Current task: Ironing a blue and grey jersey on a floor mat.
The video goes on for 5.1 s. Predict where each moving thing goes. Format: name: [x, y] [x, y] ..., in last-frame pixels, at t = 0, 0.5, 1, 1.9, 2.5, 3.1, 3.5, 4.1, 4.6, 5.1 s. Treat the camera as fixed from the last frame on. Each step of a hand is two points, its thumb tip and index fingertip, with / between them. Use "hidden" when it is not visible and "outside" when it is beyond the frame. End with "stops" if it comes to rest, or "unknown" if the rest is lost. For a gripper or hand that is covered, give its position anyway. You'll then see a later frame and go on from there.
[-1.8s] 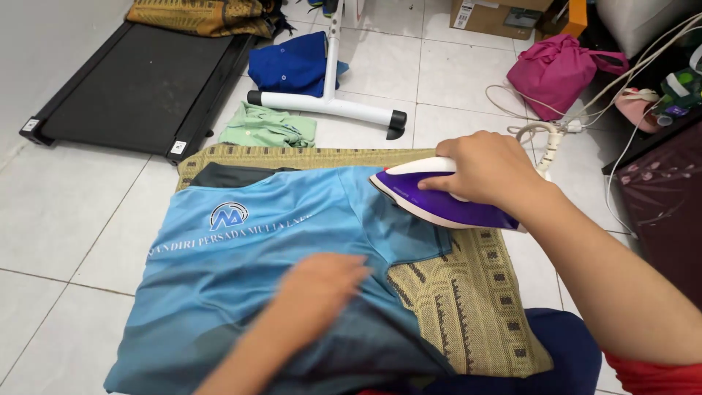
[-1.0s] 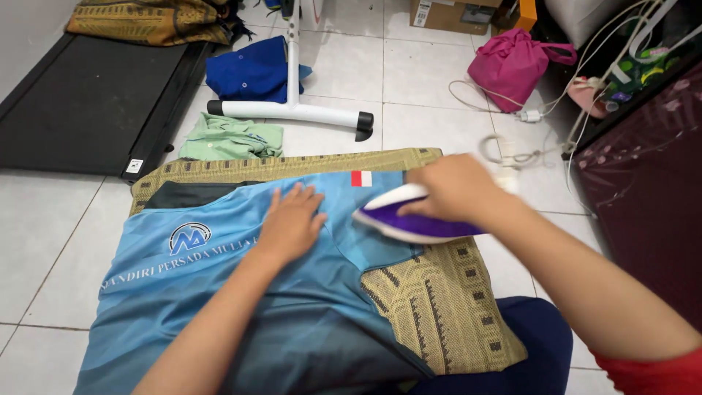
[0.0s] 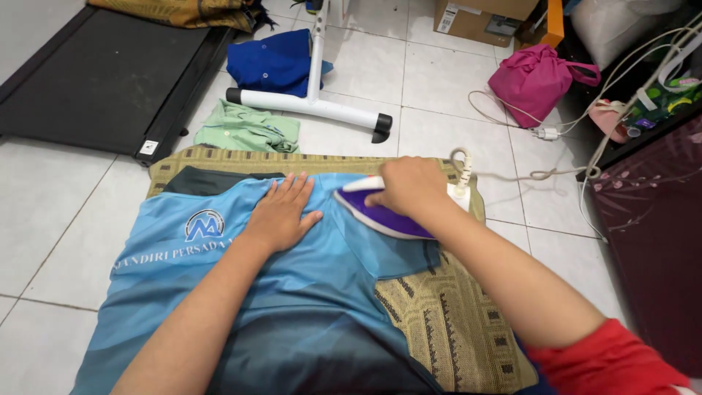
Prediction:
purple and white iron: [393, 208] [449, 211] [586, 206] [531, 171] [382, 183] [308, 224] [263, 204] [247, 195] [259, 223] [279, 261]
blue and grey jersey: [258, 283] [258, 283] [252, 295] [382, 303] [338, 304] [255, 339] stops
left hand: [320, 216]/[309, 180] [322, 213]/[308, 176] [342, 182]/[341, 180] [269, 270]/[250, 228] [230, 246]/[208, 200] [223, 246]/[207, 211] [206, 271]/[172, 229] [200, 276]/[163, 233] [197, 283]/[162, 235] [187, 274]/[163, 236]
right hand: [369, 217]/[387, 192] [423, 190]/[452, 180] [568, 169]/[603, 173] [498, 154]/[524, 130] [354, 182]/[368, 154] [291, 231]/[297, 203] [242, 210]/[251, 185] [220, 195]/[233, 170] [236, 233]/[244, 205] [274, 264]/[273, 237]

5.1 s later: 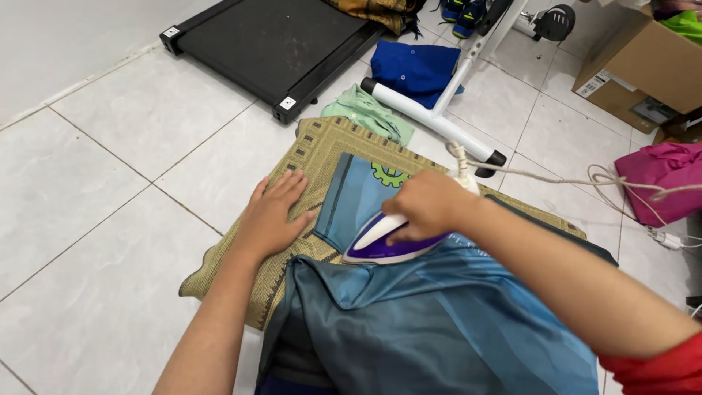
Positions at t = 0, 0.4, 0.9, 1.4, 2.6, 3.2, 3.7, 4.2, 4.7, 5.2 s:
purple and white iron: [397, 237] [383, 219] [540, 213] [618, 239] [600, 190] stops
blue and grey jersey: [428, 298] [428, 298] [465, 309] [479, 303] [502, 293] [504, 315] [486, 310] [451, 300] [452, 307] [453, 315]
left hand: [313, 216]/[305, 177] [297, 203]/[304, 178] [351, 180]/[338, 147] [300, 205]/[292, 190] [464, 233]/[457, 221] [503, 285]/[506, 273] [427, 269]/[427, 252] [371, 211]/[366, 203] [476, 228]/[469, 220] [443, 228]/[428, 245]
right hand: [394, 237]/[399, 214] [373, 227]/[386, 204] [511, 199]/[539, 184] [595, 220]/[626, 202] [612, 188]/[605, 196] [580, 269]/[563, 229] [624, 270]/[609, 273] [599, 284]/[607, 281] [584, 272]/[576, 257] [590, 274]/[568, 276]

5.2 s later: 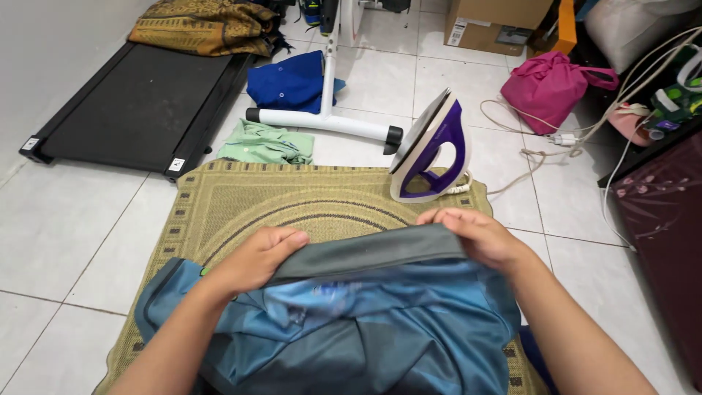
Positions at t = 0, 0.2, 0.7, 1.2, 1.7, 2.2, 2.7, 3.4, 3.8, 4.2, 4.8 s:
purple and white iron: [431, 150] [431, 150] [431, 150] [431, 150] [413, 148] [396, 228] [361, 237] [325, 238] [322, 234] [333, 238] [419, 154]
blue and grey jersey: [346, 313] [341, 311] [331, 309] [335, 314] stops
left hand: [304, 238]/[303, 259] [257, 276]/[270, 257] [271, 259]/[282, 221] [302, 282]/[309, 246] [294, 274]/[296, 251] [290, 275]/[289, 255] [276, 266]/[272, 254] [254, 256]/[252, 249] [244, 253]/[246, 252] [241, 242]/[247, 240] [278, 234]/[273, 238]
right hand: [442, 221]/[431, 230] [435, 228]/[429, 217] [430, 232]/[424, 214] [424, 262]/[416, 250] [427, 153]/[428, 143] [379, 226]/[398, 208] [343, 232]/[363, 211] [308, 239]/[325, 215] [299, 232]/[319, 213] [311, 241]/[331, 215] [456, 155]/[442, 162]

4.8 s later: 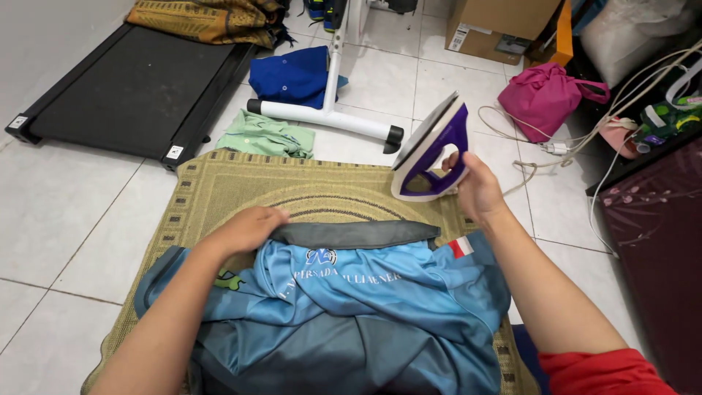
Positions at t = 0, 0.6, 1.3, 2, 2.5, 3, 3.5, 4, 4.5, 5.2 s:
purple and white iron: [432, 153] [437, 148] [437, 148] [437, 148] [437, 148] [437, 148] [431, 147] [415, 231] [394, 222] [379, 214]
blue and grey jersey: [340, 307] [341, 311] [343, 309] [351, 313] [356, 300] [356, 299] [357, 306] stops
left hand: [289, 223]/[284, 228] [336, 256]/[337, 239] [331, 256]/[331, 248] [335, 262]/[341, 255] [330, 221]/[337, 209] [320, 242]/[321, 206] [357, 273]/[359, 238] [328, 270]/[323, 240] [316, 260]/[313, 243] [300, 256]/[310, 243]
right hand: [469, 155]/[455, 161] [375, 231]/[371, 213] [400, 224]/[390, 218] [467, 233]/[465, 241] [454, 233]/[443, 229] [455, 241]/[448, 237] [451, 154]/[453, 150] [398, 231]/[420, 213] [378, 218]/[394, 196] [358, 205]/[379, 185]

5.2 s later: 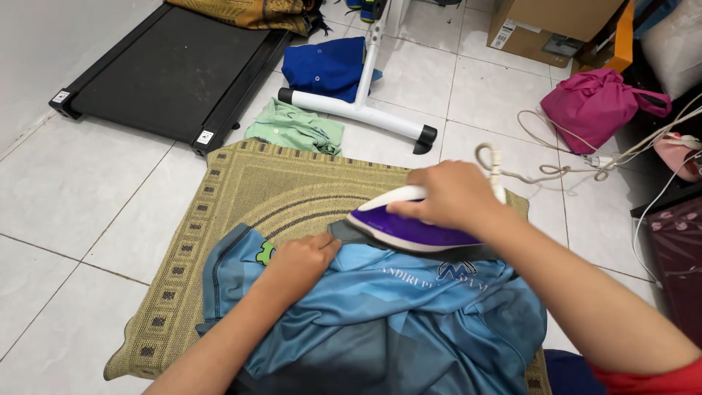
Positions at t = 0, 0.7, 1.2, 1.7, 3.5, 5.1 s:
purple and white iron: [415, 223] [391, 228] [443, 206] [503, 173] [533, 188] [533, 188]
blue and grey jersey: [384, 313] [384, 313] [384, 313] [398, 318] [359, 123] [269, 1]
left hand: [326, 256]/[336, 243] [294, 218]/[300, 212] [309, 189]/[307, 171] [426, 245]/[427, 227] [90, 45]/[85, 35] unknown
right hand: [391, 211]/[414, 190] [372, 227]/[390, 209] [434, 188]/[446, 182] [539, 182]/[519, 182] [517, 210]/[566, 150] [687, 50]/[673, 39]

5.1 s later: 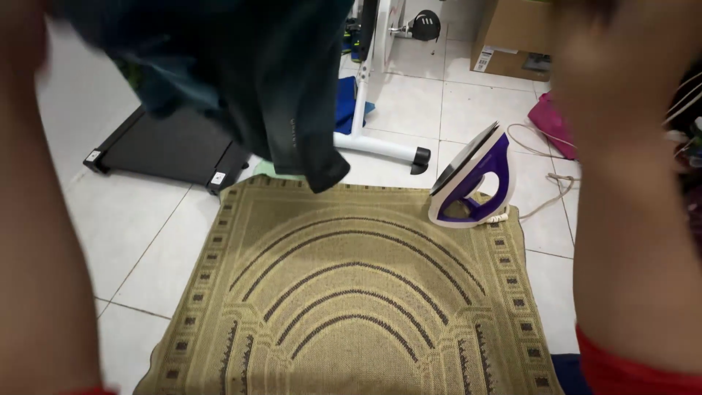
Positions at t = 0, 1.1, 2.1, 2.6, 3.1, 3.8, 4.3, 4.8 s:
purple and white iron: [474, 180] [474, 180] [474, 180] [398, 211] [358, 272] [362, 261] [331, 290] [317, 319]
blue and grey jersey: [225, 66] [295, 253] [284, 257] stops
right hand: [546, 59]/[535, 52] [402, 249]/[405, 240] [469, 231]/[489, 225] [419, 199]/[426, 192] [365, 256]/[397, 248] [369, 238]/[403, 238] [348, 290]/[372, 273] [336, 332]/[353, 304]

